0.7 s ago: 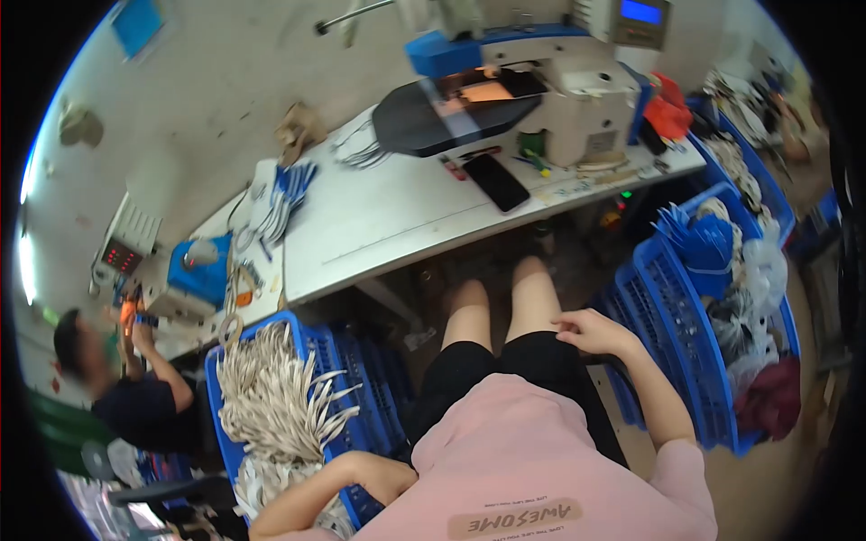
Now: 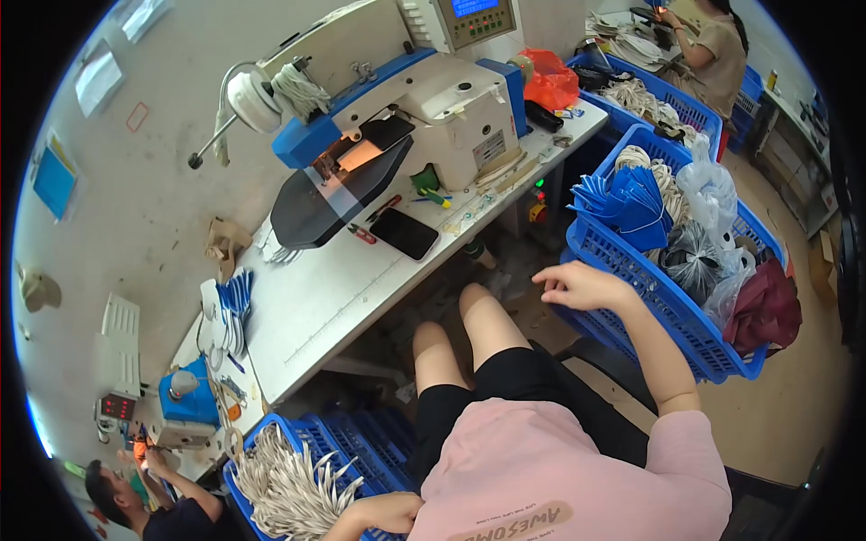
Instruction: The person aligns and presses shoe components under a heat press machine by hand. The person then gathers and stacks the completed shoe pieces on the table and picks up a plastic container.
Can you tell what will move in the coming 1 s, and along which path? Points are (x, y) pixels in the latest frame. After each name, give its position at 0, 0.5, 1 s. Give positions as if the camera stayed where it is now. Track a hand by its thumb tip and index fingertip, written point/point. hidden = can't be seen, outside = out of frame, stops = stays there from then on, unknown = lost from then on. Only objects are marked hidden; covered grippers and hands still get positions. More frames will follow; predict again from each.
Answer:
left hand: (424, 533)/(427, 527) (431, 495)/(441, 475) unknown
right hand: (546, 298)/(535, 281) (538, 144)/(548, 127) unknown

